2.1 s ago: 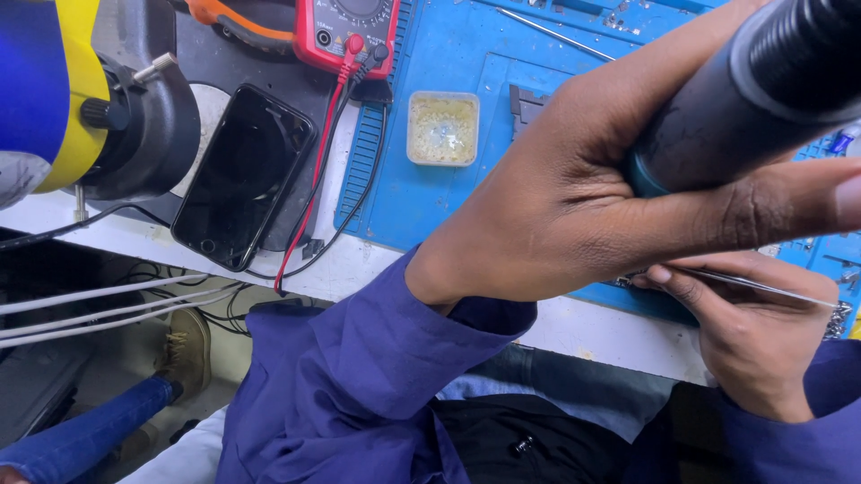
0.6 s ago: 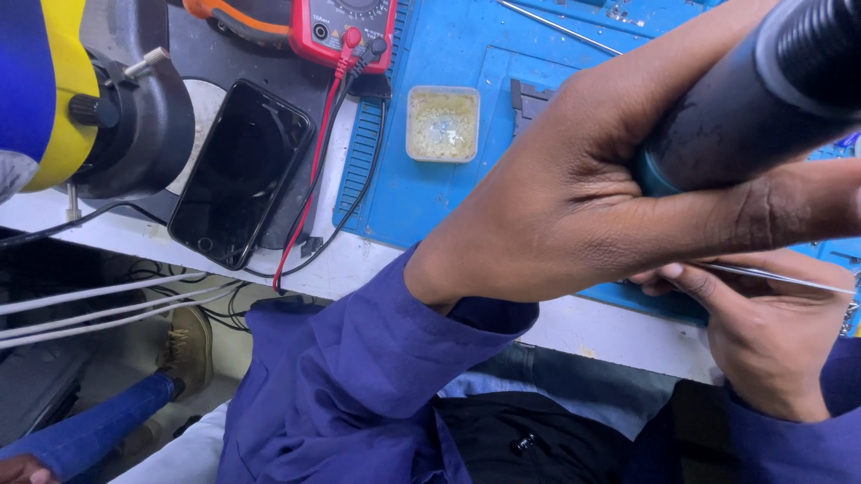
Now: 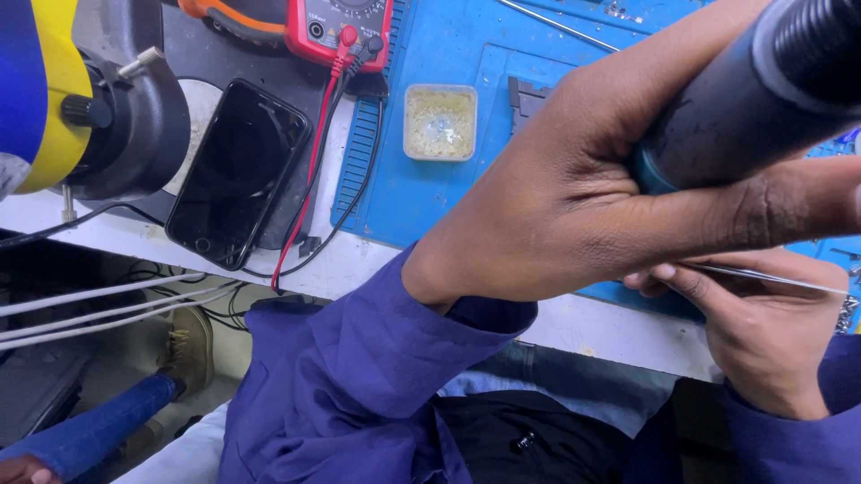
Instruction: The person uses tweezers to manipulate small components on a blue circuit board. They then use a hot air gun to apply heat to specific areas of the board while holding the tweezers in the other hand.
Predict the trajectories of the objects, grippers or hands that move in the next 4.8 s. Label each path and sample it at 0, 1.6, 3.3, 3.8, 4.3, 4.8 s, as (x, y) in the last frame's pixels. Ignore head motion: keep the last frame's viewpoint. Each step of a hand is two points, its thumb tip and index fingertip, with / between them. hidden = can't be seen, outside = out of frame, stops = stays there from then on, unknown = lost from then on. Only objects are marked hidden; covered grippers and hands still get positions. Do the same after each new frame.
hot air gun: (744, 98) (757, 127) (727, 126) (746, 134) (738, 135) (739, 138)
metal tweezers: (756, 274) (482, 82) outside outside outside outside
left hand: (770, 237)/(766, 172) outside/(841, 147) outside/(770, 195) outside/(763, 196) outside/(777, 196) outside/(768, 201)
right hand: (652, 253)/(653, 272) (841, 143)/(835, 108) outside outside (814, 30)/(834, 15) (792, 39)/(809, 26)

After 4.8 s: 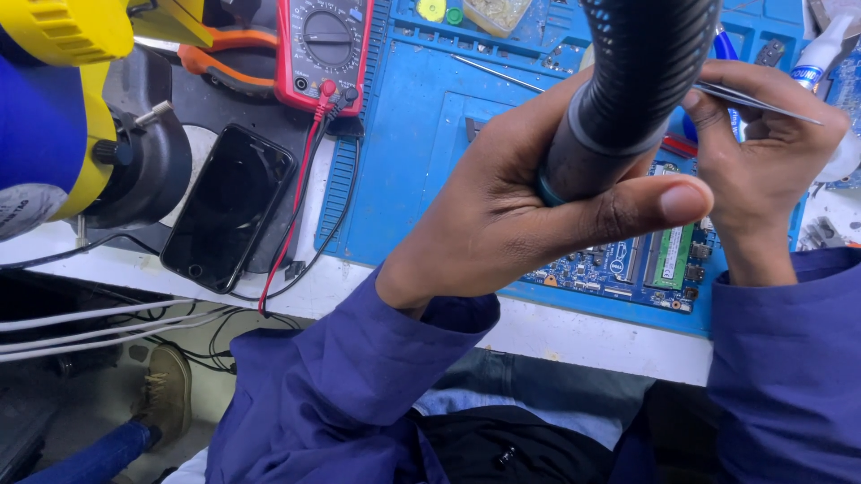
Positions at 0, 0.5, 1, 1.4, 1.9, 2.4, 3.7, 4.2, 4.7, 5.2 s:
metal tweezers: (743, 98) (736, 96) (733, 97) (738, 97) (745, 98) (739, 97) (745, 99) (760, 188) (672, 267) (665, 270)
left hand: (683, 206)/(623, 189) (683, 207)/(624, 184) (689, 206)/(620, 185) (687, 207)/(621, 184) (687, 209)/(616, 192) (684, 209)/(619, 186) (683, 207)/(628, 180) (685, 212)/(636, 184) (651, 206)/(630, 164) (646, 176)/(625, 143)
right hand: (691, 82)/(700, 72) (683, 78)/(692, 73) (680, 78)/(685, 76) (680, 76)/(687, 73) (683, 74)/(690, 75) (674, 76)/(684, 74) (676, 74)/(692, 74) (740, 182)/(757, 174) (632, 263)/(632, 257) (611, 263)/(613, 254)

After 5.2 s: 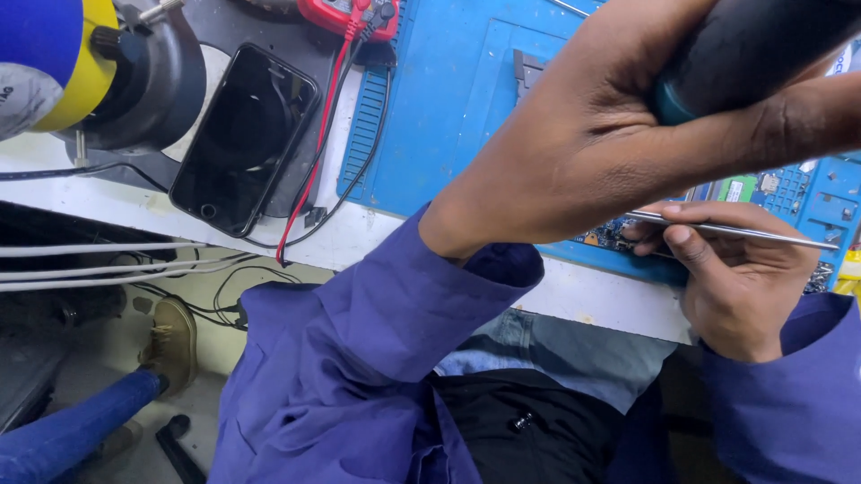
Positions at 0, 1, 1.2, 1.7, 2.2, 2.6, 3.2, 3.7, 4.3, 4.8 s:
hot air gun: (753, 51) (744, 66) (745, 66) (743, 69) (743, 68) (739, 70) (733, 78) (751, 81) (756, 83) (776, 82)
metal tweezers: (729, 230) (737, 230) (738, 229) (742, 228) (739, 227) (738, 230) (754, 231) (761, 219) (769, 217) (777, 221)
left hand: (831, 76)/(785, 42) (799, 88)/(762, 56) (796, 92)/(759, 59) (791, 96)/(763, 62) (789, 97)/(765, 63) (779, 104)/(757, 70) (766, 103)/(742, 73) (769, 120)/(748, 89) (765, 130)/(746, 98) (788, 141)/(771, 104)
right hand: (666, 222)/(668, 212) (668, 222)/(671, 215) (670, 223)/(675, 216) (678, 221)/(680, 213) (678, 220)/(678, 213) (673, 227)/(678, 217) (702, 223)/(711, 216) (715, 221)/(719, 211) (718, 223)/(719, 218) (711, 217)/(705, 229)

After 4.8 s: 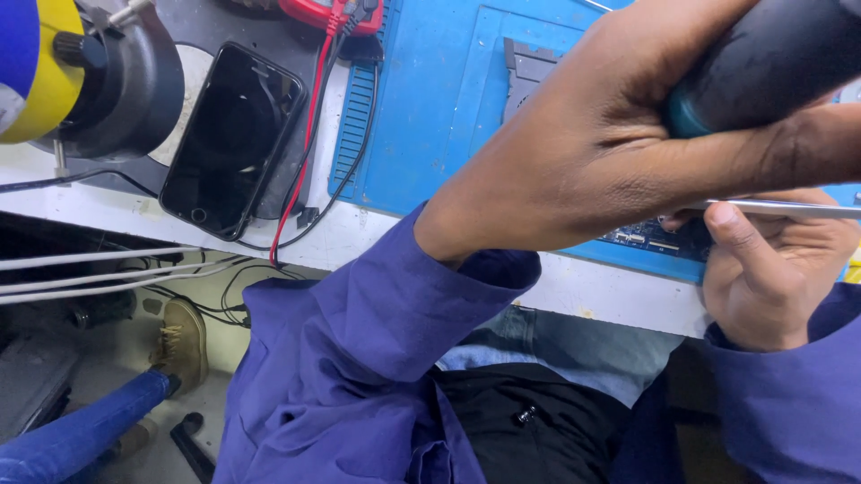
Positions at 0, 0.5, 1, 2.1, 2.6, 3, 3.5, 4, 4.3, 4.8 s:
hot air gun: (767, 65) (789, 72) (776, 32) (792, 53) (763, 44) (756, 38) (758, 46) (781, 80) (782, 78) (779, 58)
metal tweezers: (780, 208) outside (836, 160) (821, 156) (808, 162) (801, 161) (799, 161) (804, 161) (807, 161) (843, 148)
left hand: (780, 128)/(763, 88) outside/(859, 106) (860, 146)/outside outside/(822, 107) (820, 145)/outside (809, 131)/outside (824, 143)/(859, 37) outside/(784, 137) outside/(785, 139) (834, 172)/(816, 97)
right hand: (711, 207)/(705, 219) (789, 119)/(803, 91) (779, 159)/(782, 144) (782, 156)/(796, 143) (786, 161)/(794, 149) (790, 159)/(798, 148) (790, 161)/(802, 148) (800, 165)/(822, 142) (800, 166)/(828, 131) (841, 150)/(852, 124)

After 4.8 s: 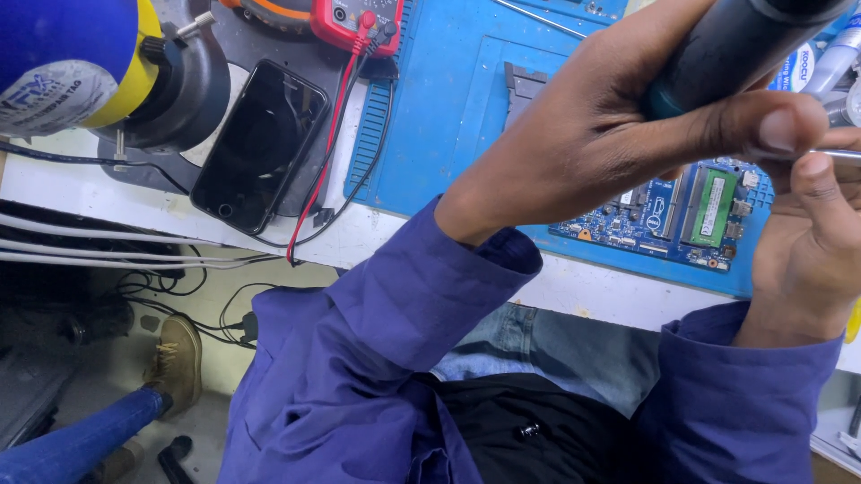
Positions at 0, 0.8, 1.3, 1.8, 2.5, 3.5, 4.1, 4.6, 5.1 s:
hot air gun: (730, 51) (723, 40) (722, 43) (717, 38) (722, 44) (718, 47) (722, 47) (728, 50) (730, 50)
metal tweezers: (807, 155) (788, 149) (841, 91) stops
left hand: (776, 132)/(763, 83) (771, 113)/(780, 45) (756, 112)/(782, 33) (751, 102)/(786, 12) (750, 109)/(786, 35) (763, 101)/(797, 36) (762, 104)/(791, 46) (758, 108)/(787, 55) (758, 104)/(782, 58)
right hand: (806, 156)/(813, 135) (800, 148)/(790, 134) (797, 89)/(804, 55) (795, 100)/(793, 66) (797, 98)/(795, 59) (793, 98)/(808, 70) (798, 98)/(808, 80) (791, 97)/(806, 80) (802, 86)/(806, 85)

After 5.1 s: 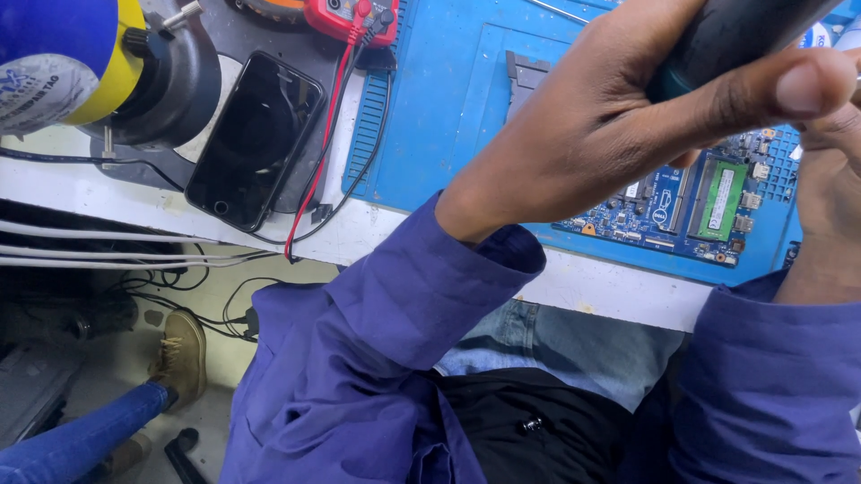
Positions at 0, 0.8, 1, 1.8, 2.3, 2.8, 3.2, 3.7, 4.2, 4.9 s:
hot air gun: (740, 34) (724, 32) (722, 34) (725, 35) (724, 34) (730, 35) (735, 34) (733, 35) (727, 35) (737, 34)
left hand: (770, 92)/(797, 41) (775, 90)/(801, 44) (775, 93)/(800, 46) (767, 95)/(800, 40) (762, 94)/(795, 40) (763, 101)/(788, 61) (762, 92)/(777, 59) (770, 95)/(792, 43) (763, 96)/(782, 58) (772, 97)/(799, 41)
right hand: (814, 72)/(818, 71) (805, 91)/(816, 55) (804, 91)/(816, 59) (799, 88)/(807, 48) (799, 91)/(808, 49) (800, 87)/(797, 61) stops

